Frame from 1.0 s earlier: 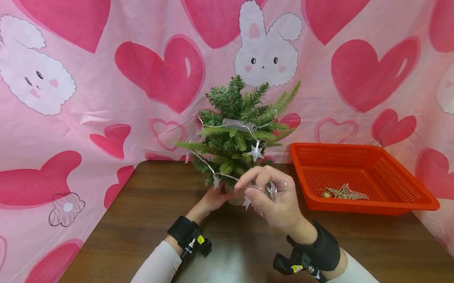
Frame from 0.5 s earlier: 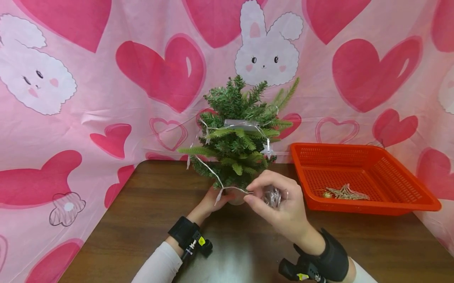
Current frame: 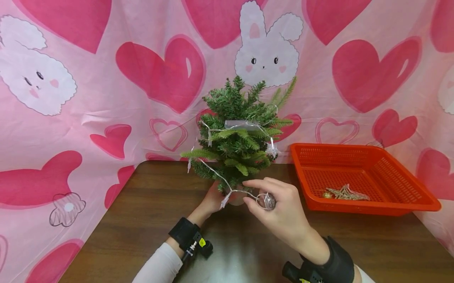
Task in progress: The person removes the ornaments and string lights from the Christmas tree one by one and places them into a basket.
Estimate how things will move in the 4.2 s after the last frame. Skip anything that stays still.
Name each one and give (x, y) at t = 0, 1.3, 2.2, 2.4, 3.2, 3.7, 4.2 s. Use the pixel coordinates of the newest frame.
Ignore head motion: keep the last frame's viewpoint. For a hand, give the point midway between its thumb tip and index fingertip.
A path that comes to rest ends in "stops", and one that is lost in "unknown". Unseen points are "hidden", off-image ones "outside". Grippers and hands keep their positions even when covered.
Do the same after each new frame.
star string lights: (265, 200) (270, 200) (261, 206) (262, 207) (265, 197) (259, 197) (248, 210)
right hand: (244, 194) (259, 202) (257, 195) (255, 195) (245, 189) (236, 197) (234, 215)

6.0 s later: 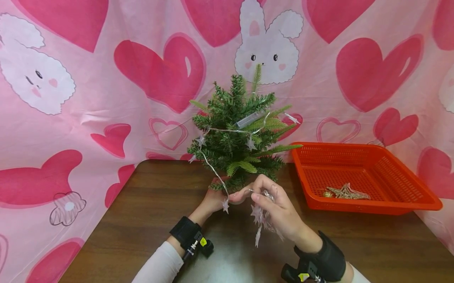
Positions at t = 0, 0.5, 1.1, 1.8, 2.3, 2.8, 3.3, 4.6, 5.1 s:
star string lights: (263, 208) (263, 206) (264, 201) (267, 202) (271, 202) (272, 202) (267, 207) stops
right hand: (253, 199) (254, 189) (245, 199) (247, 198) (253, 193) (259, 192) (262, 191) (266, 185) (264, 185)

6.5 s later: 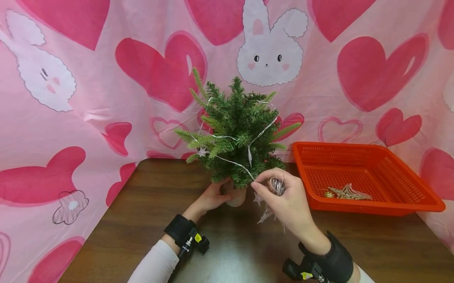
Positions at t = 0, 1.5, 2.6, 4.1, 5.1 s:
star string lights: (275, 190) (282, 191) (281, 204) (274, 200) (281, 193)
right hand: (255, 185) (265, 176) (274, 172) (252, 192) (269, 185)

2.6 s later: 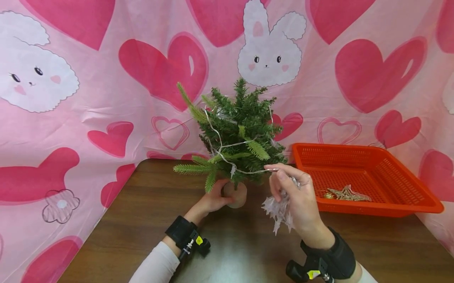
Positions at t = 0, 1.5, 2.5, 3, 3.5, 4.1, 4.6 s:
star string lights: (280, 202) (273, 198) (280, 191) (287, 185) (288, 187) (290, 187) (286, 183)
right hand: (273, 171) (251, 191) (268, 183) (277, 173) (278, 180) (281, 181) (268, 174)

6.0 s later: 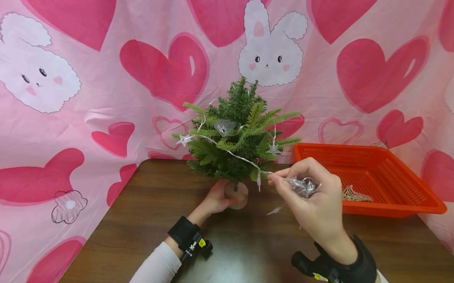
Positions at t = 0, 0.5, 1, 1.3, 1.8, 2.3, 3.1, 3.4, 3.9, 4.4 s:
star string lights: (301, 187) (299, 195) (279, 204) (273, 197) (274, 194) (279, 191) (291, 196) (292, 195) (292, 187) (294, 177)
right hand: (281, 182) (279, 188) (257, 197) (251, 194) (253, 192) (258, 190) (285, 179) (294, 177) (291, 162) (287, 158)

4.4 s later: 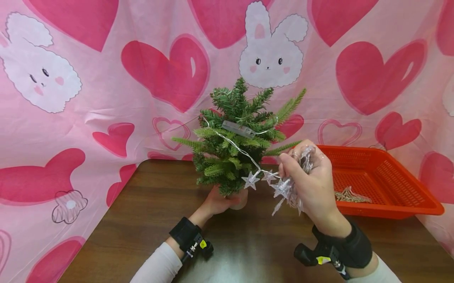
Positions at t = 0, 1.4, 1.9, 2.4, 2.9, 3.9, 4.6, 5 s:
star string lights: (295, 179) hidden (286, 174) (293, 174) (296, 170) (297, 159) (302, 149) (295, 145)

